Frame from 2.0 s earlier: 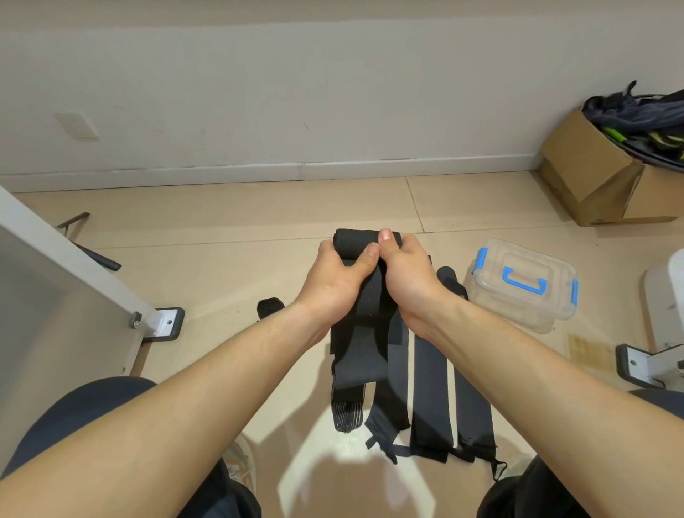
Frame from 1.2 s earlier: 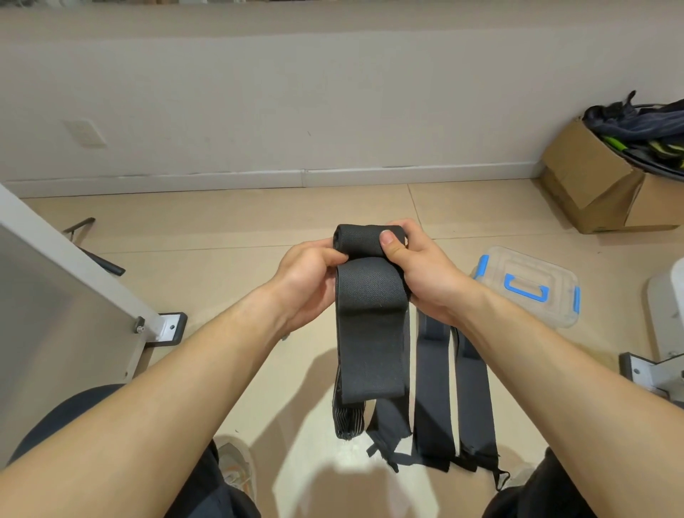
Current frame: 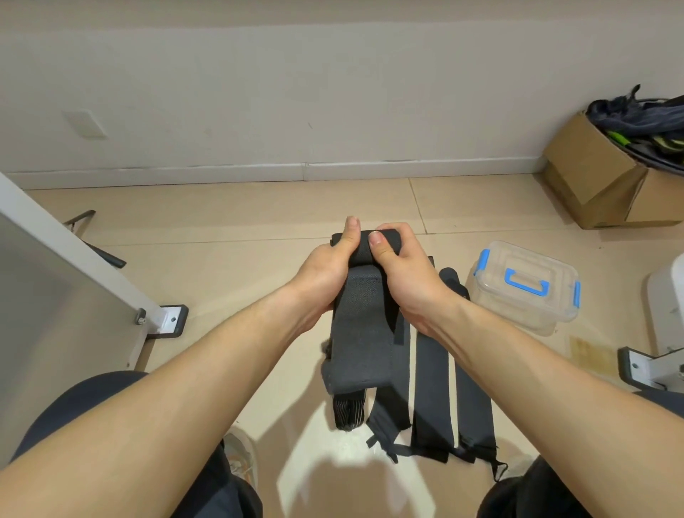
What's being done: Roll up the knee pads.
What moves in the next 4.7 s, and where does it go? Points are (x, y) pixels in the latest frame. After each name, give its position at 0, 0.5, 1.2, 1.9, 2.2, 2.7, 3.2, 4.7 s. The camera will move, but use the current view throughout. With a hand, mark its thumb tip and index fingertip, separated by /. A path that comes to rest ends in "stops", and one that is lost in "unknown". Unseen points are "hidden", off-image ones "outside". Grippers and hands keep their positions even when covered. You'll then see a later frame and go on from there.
black knee wrap with yellow logo: (364, 283) (368, 276) (366, 279) (372, 270) (366, 277) (331, 244) (325, 249) (372, 269)
left hand: (362, 217)/(381, 253) (363, 229)/(353, 228) (366, 230)/(375, 239) (372, 250)/(360, 232) (366, 218)/(372, 252) (297, 206)/(317, 222) (288, 192)/(294, 209) (382, 240)/(361, 222)
right hand: (369, 234)/(369, 235) (387, 215)/(359, 238) (372, 225)/(367, 239) (382, 215)/(359, 244) (365, 232)/(364, 245) (370, 235)/(355, 248) (349, 310)/(360, 311) (385, 219)/(367, 233)

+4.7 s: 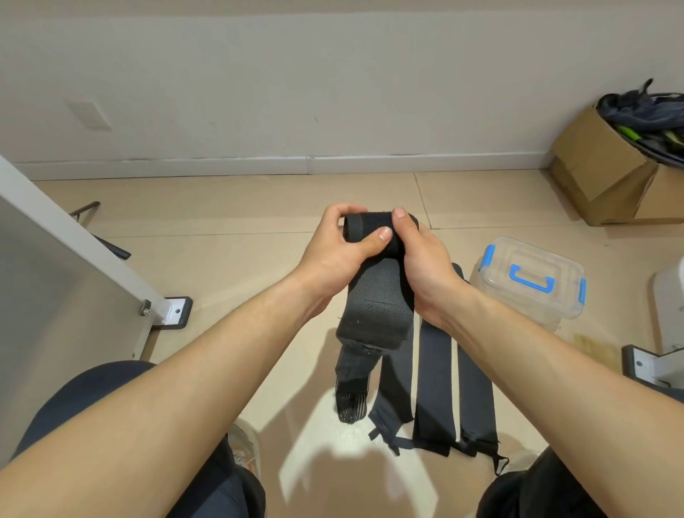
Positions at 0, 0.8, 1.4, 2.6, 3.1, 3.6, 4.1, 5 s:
black knee wrap with yellow logo: (378, 262) (378, 261) (380, 271) (350, 234) (367, 237) (365, 237) (373, 245) (396, 270)
left hand: (389, 232)/(368, 215) (377, 232)/(362, 214) (388, 235)/(379, 230) (348, 217)/(327, 209) (364, 236)/(359, 216) (354, 240)/(362, 222) (355, 236)/(375, 230) (410, 270)/(383, 225)
right hand: (392, 212)/(374, 226) (398, 211)/(361, 238) (392, 218)/(378, 237) (359, 251)/(361, 260) (378, 233)/(368, 248) (401, 251)/(374, 234) (377, 233)/(384, 237) (391, 231)/(409, 246)

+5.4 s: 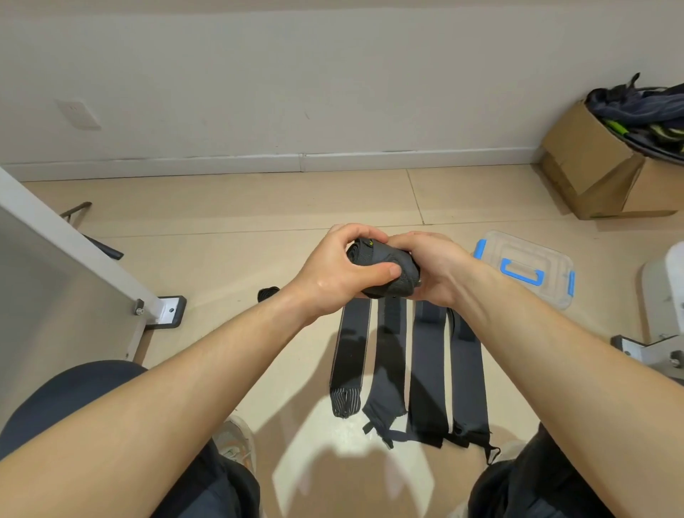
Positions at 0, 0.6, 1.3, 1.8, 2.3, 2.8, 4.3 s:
black knee wrap with yellow logo: (385, 265) (364, 243) (345, 227) (353, 240) (330, 238) (359, 247) (290, 332)
left hand: (401, 270)/(391, 240) (362, 217)/(370, 230) (343, 208)/(355, 216) (352, 212)/(363, 223) (319, 212)/(331, 224) (345, 218)/(362, 217) (277, 332)/(270, 337)
right hand: (379, 255)/(375, 253) (377, 208)/(360, 233) (354, 242)/(354, 213) (356, 230)/(360, 222) (355, 243)/(355, 244) (365, 234)/(366, 229) (275, 332)/(295, 317)

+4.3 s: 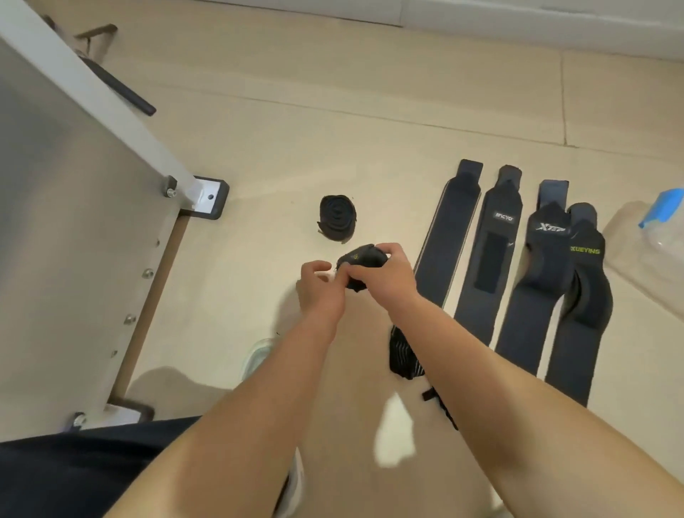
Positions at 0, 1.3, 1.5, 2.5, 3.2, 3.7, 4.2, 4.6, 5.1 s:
black knee wrap with yellow logo: (360, 265) (337, 264) stops
black knee wrap with striped end: (442, 248) (451, 264) (450, 261) (463, 300) (649, 215) outside outside outside outside
left hand: (345, 263)/(333, 267) (400, 331)/(383, 320) (404, 327)/(394, 331) (422, 324)/(429, 317) outside outside outside outside outside
right hand: (344, 266)/(371, 248) (444, 339)/(444, 326) (438, 333)/(440, 330) (457, 332)/(468, 325) outside outside outside outside outside

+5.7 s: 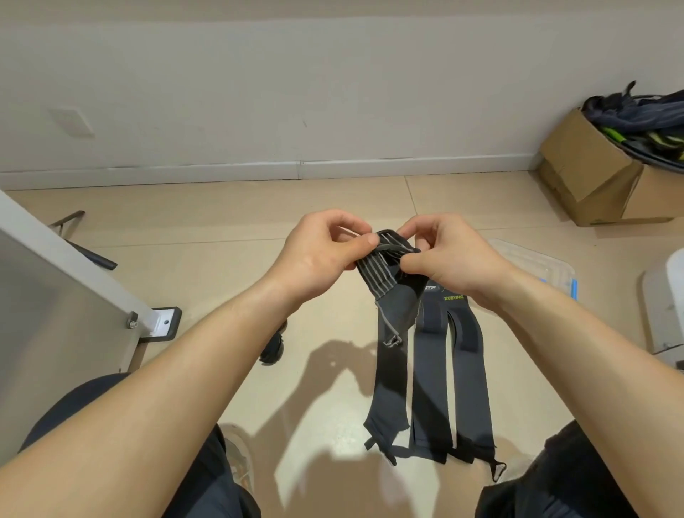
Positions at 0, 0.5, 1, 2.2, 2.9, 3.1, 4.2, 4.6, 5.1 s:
black knee wrap with striped end: (393, 284) (390, 291) (380, 290) (384, 279) (374, 281) (375, 281) (375, 282) (368, 282) (372, 290)
left hand: (378, 240)/(370, 237) (369, 230)/(370, 233) (360, 232)/(362, 228) (356, 243)/(365, 229) (367, 250)/(364, 229) (367, 249)/(361, 230) (363, 244)/(367, 222) (361, 236)/(365, 222) (367, 238)/(370, 231)
right hand: (404, 262)/(398, 248) (399, 257)/(391, 250) (382, 248)/(381, 250) (405, 240)/(396, 220) (384, 246)/(384, 227) (389, 239)/(387, 229) (386, 224)/(380, 225) (385, 236)/(373, 231) (388, 237)/(375, 237)

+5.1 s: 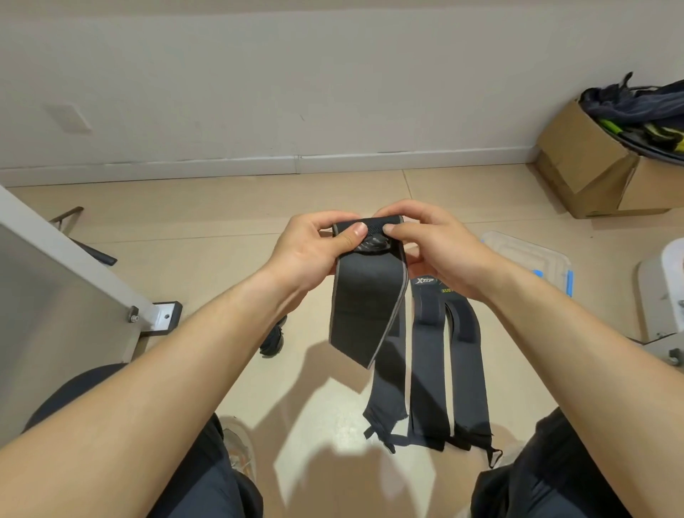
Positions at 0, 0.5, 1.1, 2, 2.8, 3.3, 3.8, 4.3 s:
black knee wrap with striped end: (369, 280) (380, 281) (356, 284) (376, 280) (379, 279) (368, 273) (363, 273) (370, 274)
left hand: (364, 228)/(367, 222) (366, 243)/(372, 229) (360, 240)/(375, 242) (368, 250)/(381, 247) (370, 247)/(371, 222) (364, 235)/(380, 244) (363, 237)/(367, 235) (372, 248)/(377, 242)
right hand: (384, 227)/(371, 227) (380, 232)/(376, 233) (367, 242)/(367, 235) (374, 243)/(382, 228) (372, 226)/(368, 231) (370, 239)/(373, 226) (365, 242)/(363, 236) (374, 230)/(372, 229)

